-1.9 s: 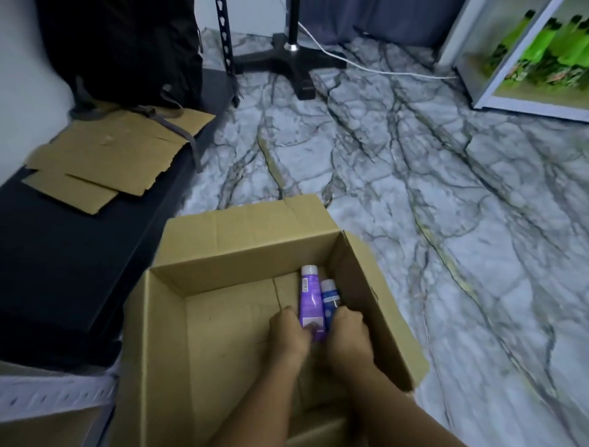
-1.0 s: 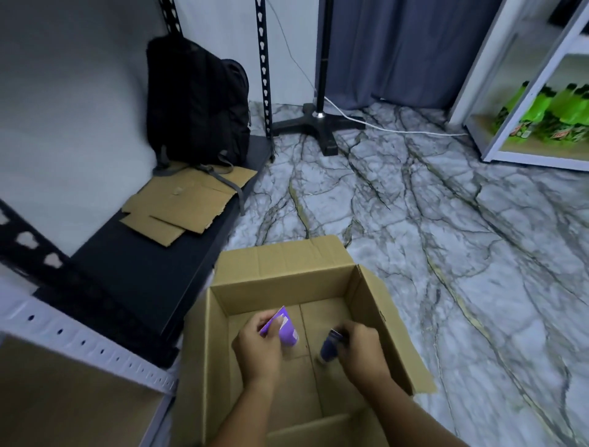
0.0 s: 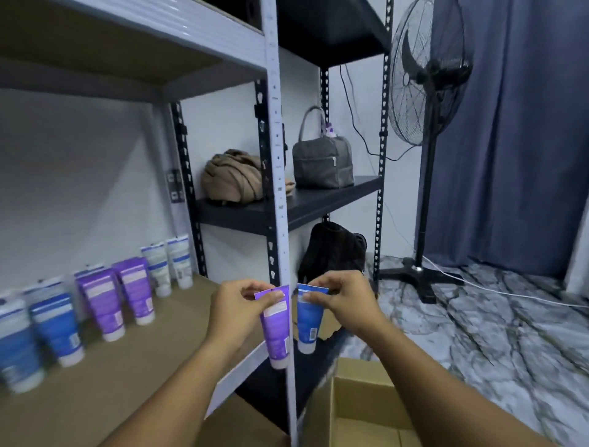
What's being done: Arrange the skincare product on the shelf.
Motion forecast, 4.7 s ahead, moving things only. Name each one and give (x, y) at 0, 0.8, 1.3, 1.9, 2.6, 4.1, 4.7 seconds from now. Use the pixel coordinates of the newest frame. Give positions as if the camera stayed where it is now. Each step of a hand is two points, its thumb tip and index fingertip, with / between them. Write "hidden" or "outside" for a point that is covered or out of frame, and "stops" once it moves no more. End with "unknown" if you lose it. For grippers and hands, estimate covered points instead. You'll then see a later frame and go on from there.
purple Safi Naturals tube: (275, 325) (173, 335) (168, 335) outside outside outside outside
blue Safi Naturals tube: (309, 318) (206, 329) (201, 328) (21, 392) outside outside outside
left hand: (282, 294)/(275, 290) (183, 323)/(171, 302) (184, 357)/(171, 332) outside outside outside outside
right hand: (303, 296)/(309, 293) (201, 316)/(208, 300) (191, 347)/(200, 322) (14, 420)/(21, 387) outside outside outside

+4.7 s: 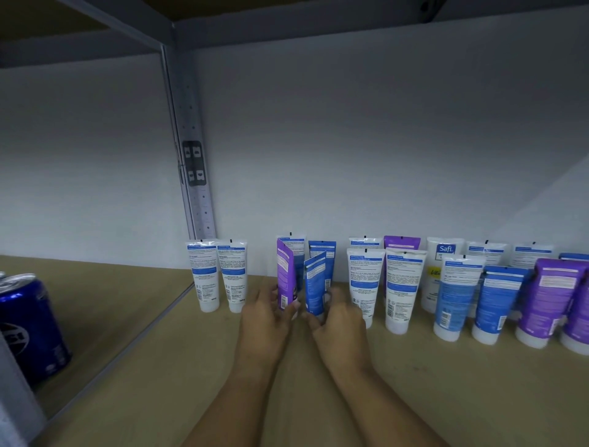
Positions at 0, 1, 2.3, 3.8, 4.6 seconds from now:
left hand: (298, 300)/(287, 285) (295, 305)/(289, 289) (280, 317)/(282, 313) (380, 314)/(362, 289) (370, 313)/(363, 302)
right hand: (305, 312)/(325, 292) (308, 310)/(325, 291) (330, 327)/(324, 306) (380, 316)/(409, 288) (390, 320)/(399, 289)

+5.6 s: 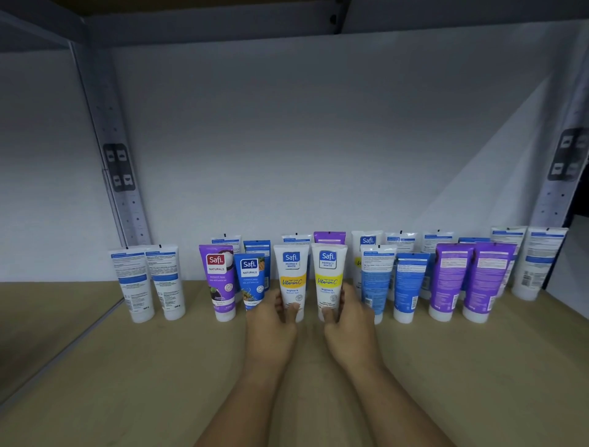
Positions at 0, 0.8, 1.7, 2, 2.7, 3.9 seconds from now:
left hand: (296, 304)/(293, 291) (295, 314)/(291, 298) (390, 303)/(374, 294) (385, 306)/(369, 290) (386, 306)/(373, 286) (384, 307)/(373, 300)
right hand: (326, 308)/(330, 290) (322, 315)/(328, 291) (391, 307)/(414, 295) (395, 312)/(407, 294) (399, 314)/(403, 291) (394, 314)/(406, 294)

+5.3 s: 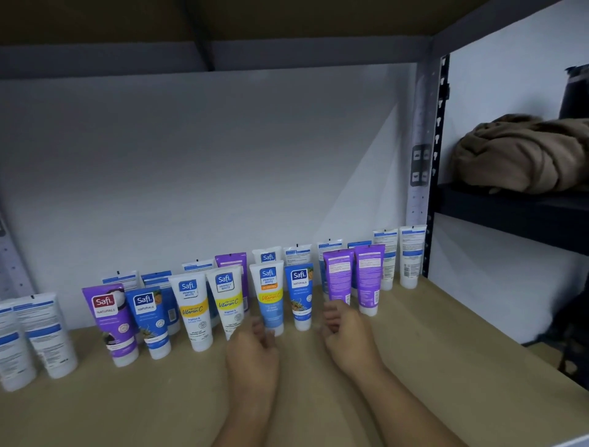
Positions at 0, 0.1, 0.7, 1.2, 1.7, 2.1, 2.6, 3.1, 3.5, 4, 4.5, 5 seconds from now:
left hand: (268, 333)/(267, 325) (267, 342)/(269, 335) (348, 310)/(340, 296) (348, 299)/(335, 290) (350, 301)/(337, 289) (351, 303)/(337, 288) (353, 300)/(338, 286) (352, 305)/(341, 292) (351, 308)/(342, 290) (346, 311)/(338, 295) (345, 313)/(335, 290) (242, 384)/(252, 374)
right hand: (321, 327)/(323, 306) (334, 328)/(333, 311) (356, 306)/(373, 291) (359, 306)/(370, 289) (357, 306)/(372, 287) (354, 307)/(369, 286) (355, 305)/(369, 284) (355, 301)/(371, 280) (357, 302)/(373, 278) (363, 305)/(370, 281) (364, 307)/(369, 280) (305, 363)/(301, 343)

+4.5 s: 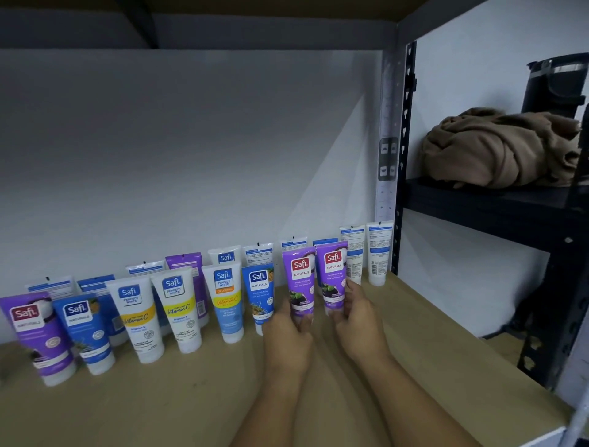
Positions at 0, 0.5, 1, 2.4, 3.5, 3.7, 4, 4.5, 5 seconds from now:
left hand: (308, 314)/(298, 290) (188, 401)/(199, 388) outside outside outside outside outside outside outside
right hand: (327, 308)/(333, 279) (261, 372)/(258, 350) outside outside outside outside outside outside outside

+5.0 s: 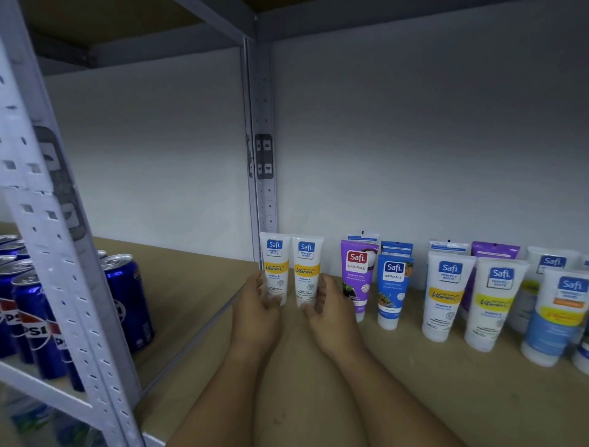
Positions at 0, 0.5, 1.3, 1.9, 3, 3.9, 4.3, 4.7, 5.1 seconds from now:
left hand: (277, 297)/(274, 274) (359, 354)/(357, 335) outside outside outside outside outside outside outside
right hand: (300, 302)/(313, 274) (434, 381)/(429, 361) outside outside outside outside outside outside outside

